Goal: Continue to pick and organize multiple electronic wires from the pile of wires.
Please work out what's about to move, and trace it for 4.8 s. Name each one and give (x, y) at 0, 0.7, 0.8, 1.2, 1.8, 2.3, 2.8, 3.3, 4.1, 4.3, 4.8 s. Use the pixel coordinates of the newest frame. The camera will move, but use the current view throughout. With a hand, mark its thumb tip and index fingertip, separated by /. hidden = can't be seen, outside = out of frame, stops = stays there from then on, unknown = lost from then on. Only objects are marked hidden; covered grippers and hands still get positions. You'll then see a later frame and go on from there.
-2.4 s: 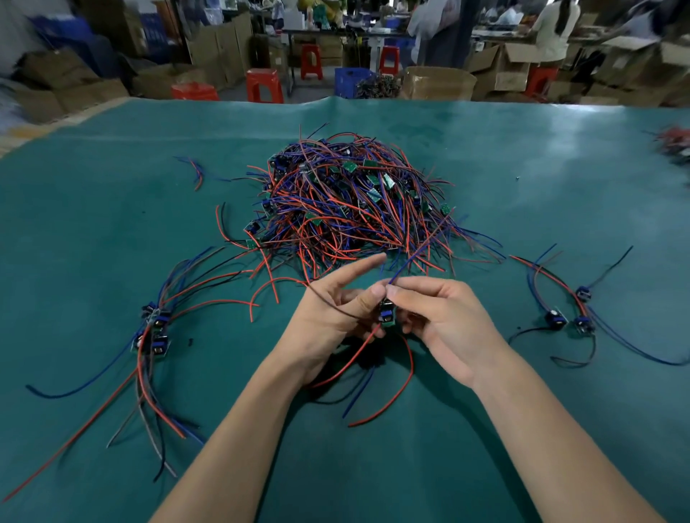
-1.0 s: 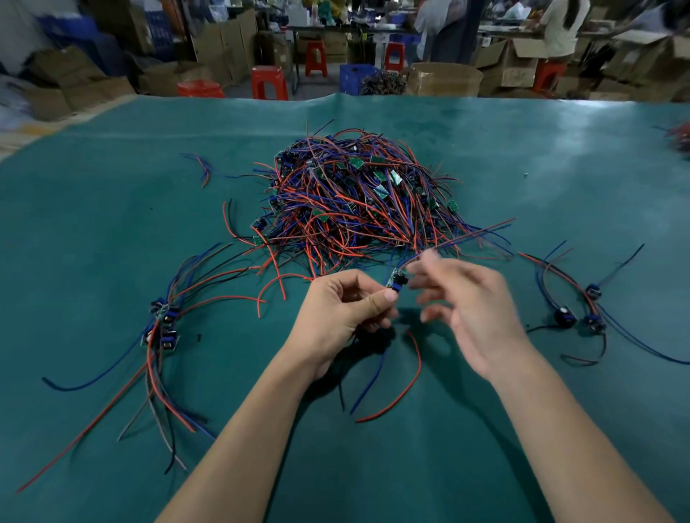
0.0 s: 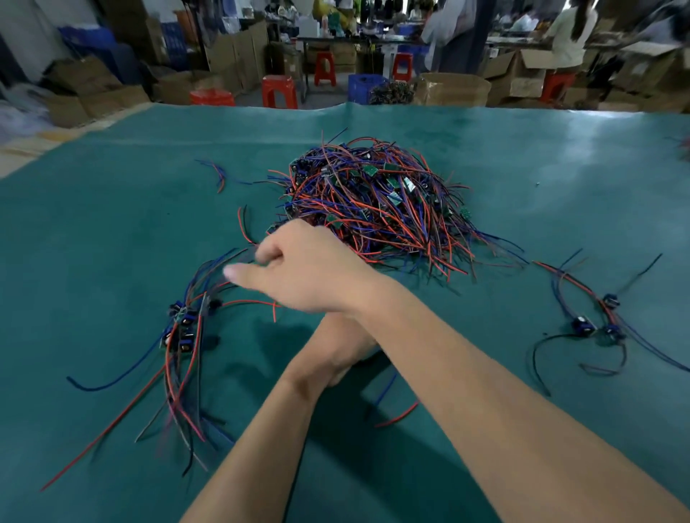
small circuit board with red, blue and black wires: hidden (433, 232) (460, 226) (476, 241) (411, 297) (391, 288) (402, 282) (416, 294) (405, 278) (434, 262) (372, 156)
left hand: (385, 327)/(389, 313) (406, 309)/(417, 313) (405, 310)/(415, 312) (390, 292)/(387, 273) (419, 303)/(422, 308) (404, 299)/(394, 289) (396, 294)/(403, 298) (408, 308)/(414, 318) (401, 291)/(412, 306) (405, 297)/(417, 313) (409, 302)/(423, 296)
right hand: (230, 267)/(273, 287) (458, 210)/(453, 206) (496, 201)/(490, 198) (506, 231)/(501, 227) (419, 261)/(410, 258) (400, 270)/(399, 282) (409, 267)/(410, 281) (473, 241)/(474, 262) (402, 275)/(408, 286) (440, 247)/(440, 262) (370, 139)/(366, 166)

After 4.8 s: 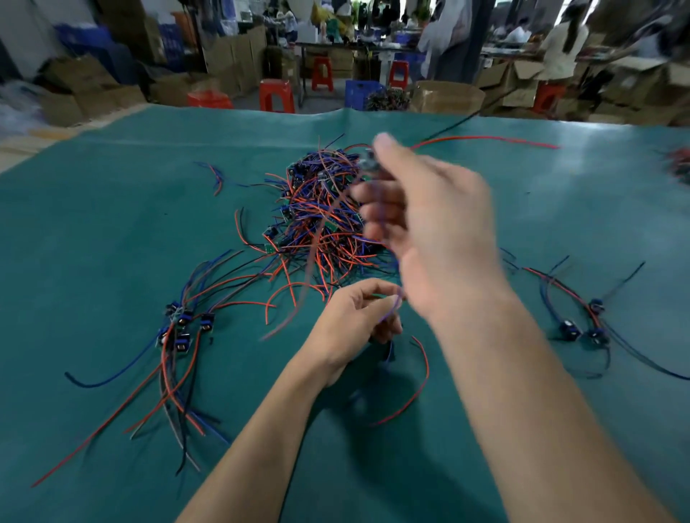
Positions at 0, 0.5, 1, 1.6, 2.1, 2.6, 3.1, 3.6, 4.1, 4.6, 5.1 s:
small circuit board with red, blue and black wires: (368, 163) (183, 320) (183, 320) (183, 320) (183, 320) (183, 320) (183, 320) (183, 320) (183, 320) hidden hidden
small circuit board with red, blue and black wires: hidden hidden (403, 229) (403, 279) (397, 290) (418, 304) (394, 275) (544, 225) (215, 304) stops
small circuit board with red, blue and black wires: hidden hidden hidden (385, 221) (385, 221) (385, 221) (385, 221) (385, 221) (385, 221) (382, 221) (415, 198)
left hand: (401, 304)/(415, 299) (392, 305)/(402, 298) (389, 304)/(401, 299) (393, 284)/(407, 292) (390, 300)/(399, 294) (404, 311)/(413, 321) (385, 292)/(395, 297) (403, 314)/(414, 324) (372, 319)/(384, 310) (392, 308)/(407, 312) (393, 309)/(407, 313)
right hand: (366, 146)/(362, 173) (355, 221)/(351, 207) (406, 235)/(395, 231) (410, 284)/(401, 264) (403, 279)/(400, 280) (450, 263)/(454, 265) (389, 277)/(385, 287) (554, 219)/(538, 231) (228, 240)/(265, 271) (388, 226)/(398, 226) (432, 203)/(432, 213)

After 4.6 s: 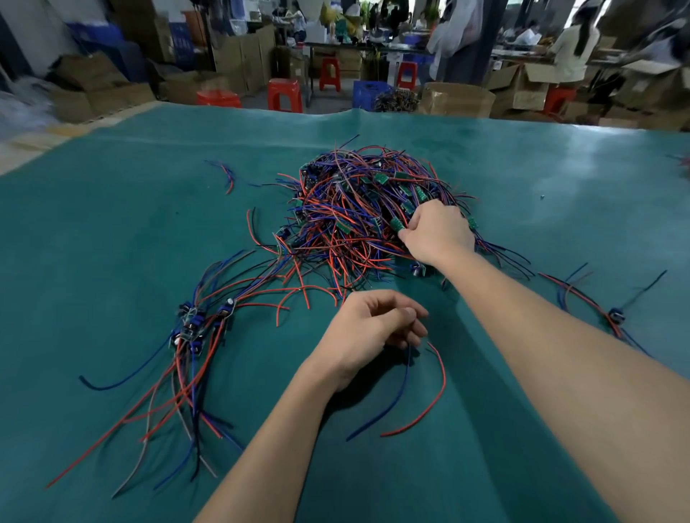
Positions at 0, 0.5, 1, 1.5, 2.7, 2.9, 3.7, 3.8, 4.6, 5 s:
small circuit board with red, blue and black wires: (397, 224) (432, 202) (457, 229) (393, 287) (414, 289) (422, 284) (553, 251) (488, 236) (241, 321) (241, 321)
small circuit board with red, blue and black wires: hidden hidden hidden hidden hidden hidden hidden hidden (382, 216) (430, 190)
left hand: (408, 313)/(424, 318) (410, 315)/(424, 319) (412, 293)/(423, 298) (403, 289)/(416, 309) (409, 302)/(430, 316) (416, 310)/(430, 324) (420, 314)/(436, 328) (418, 315)/(432, 326) (415, 319)/(431, 321) (416, 318)/(432, 319)
right hand: (402, 229)/(413, 229) (449, 207)/(450, 217) (456, 233)/(459, 238) (417, 288)/(416, 289) (498, 269)/(497, 272) (418, 292)/(415, 294) (550, 246)/(542, 246) (487, 236)/(469, 236) (379, 230)/(372, 215) (423, 182)/(440, 178)

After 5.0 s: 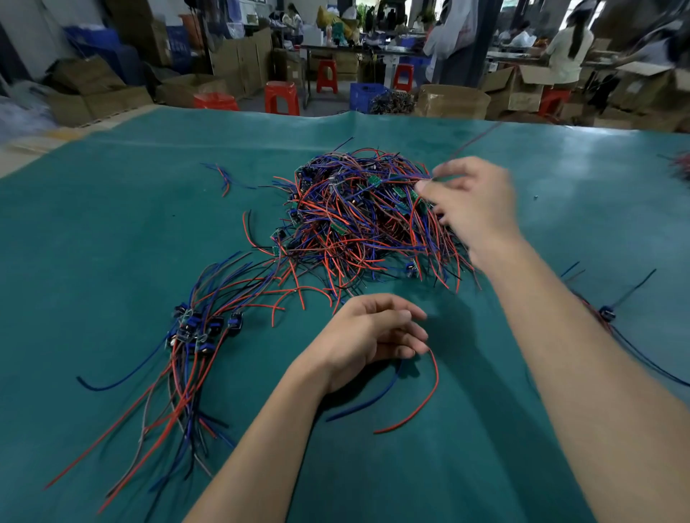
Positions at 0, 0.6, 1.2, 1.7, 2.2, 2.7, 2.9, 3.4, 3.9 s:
small circuit board with red, blue and black wires: (422, 191) (409, 301) (423, 309) (429, 314) (427, 291) (574, 257) (494, 213) (203, 328) (203, 328)
left hand: (408, 317)/(424, 318) (416, 306)/(426, 316) (416, 313)/(423, 328) (421, 316)/(425, 332) (413, 310)/(424, 322) (421, 328)/(431, 339) (415, 323)/(428, 328) (404, 336)/(426, 329) (408, 321)/(424, 320)
right hand: (415, 183)/(431, 180) (403, 287)/(411, 295) (441, 276)/(448, 285) (545, 265)/(541, 270) (418, 289)/(417, 306) (574, 244)/(566, 256) (483, 192)/(476, 211) (285, 270)/(305, 282) (405, 274)/(409, 261)

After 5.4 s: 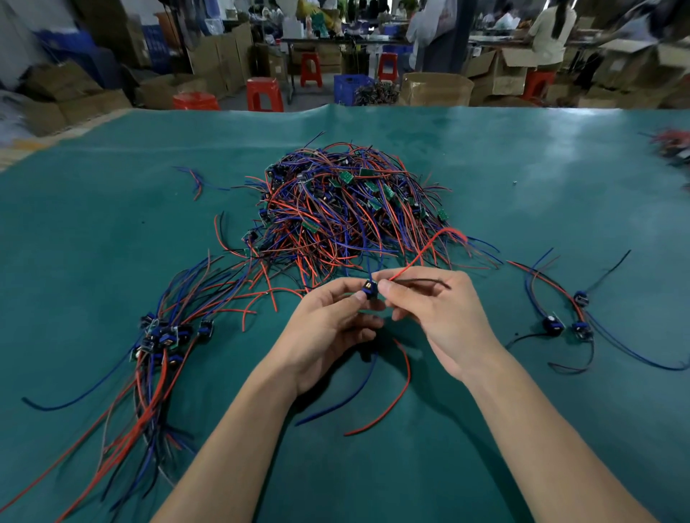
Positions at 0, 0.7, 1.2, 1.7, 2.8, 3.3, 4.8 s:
small circuit board with red, blue and black wires: (370, 288) (376, 289) (375, 294) (377, 296) (584, 230) (585, 296) (551, 314)
left hand: (369, 297)/(376, 290) (382, 309)/(385, 294) (373, 295)/(383, 308) (374, 300)/(385, 309) (383, 323)/(390, 319) (378, 317)/(385, 314) (366, 293)/(375, 287)
right hand: (378, 288)/(376, 279) (387, 280)/(386, 264) (389, 282)/(381, 277) (466, 253)/(462, 253) (589, 218)/(589, 224) (574, 288)/(584, 293) (378, 343)/(364, 355)

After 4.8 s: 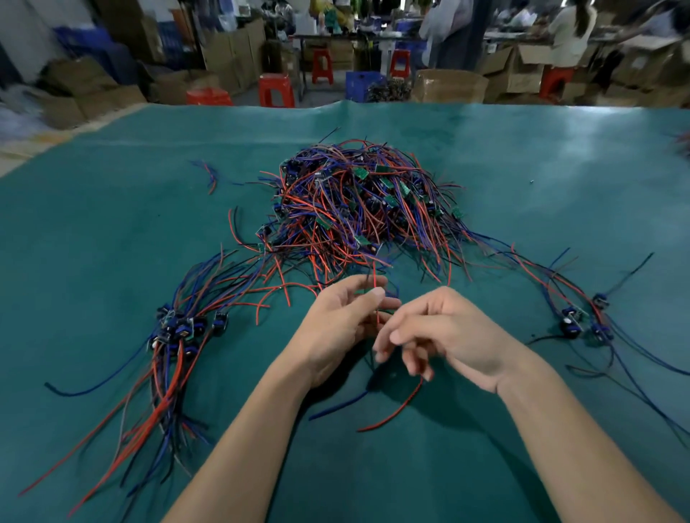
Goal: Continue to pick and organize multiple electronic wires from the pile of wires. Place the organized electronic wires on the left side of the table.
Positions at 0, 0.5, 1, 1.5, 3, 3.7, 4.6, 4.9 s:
small circuit board with red, blue and black wires: (376, 321) (399, 287) (410, 303) (407, 297) (667, 253) (624, 346) stops
small circuit board with red, blue and black wires: hidden hidden hidden hidden hidden hidden (490, 154) (407, 283)
left hand: (381, 290)/(389, 285) (396, 308)/(397, 309) (404, 309)/(404, 320) (398, 307)/(396, 314) (390, 311)/(401, 312) (386, 311)/(399, 309) (385, 312)/(399, 307) (399, 300)/(405, 298)
right hand: (393, 340)/(379, 352) (401, 284)/(408, 307) (406, 288)/(396, 288) (533, 250)/(525, 255) (660, 255)/(649, 242) (537, 276)/(539, 265) (487, 154)/(473, 162) (414, 276)/(419, 304)

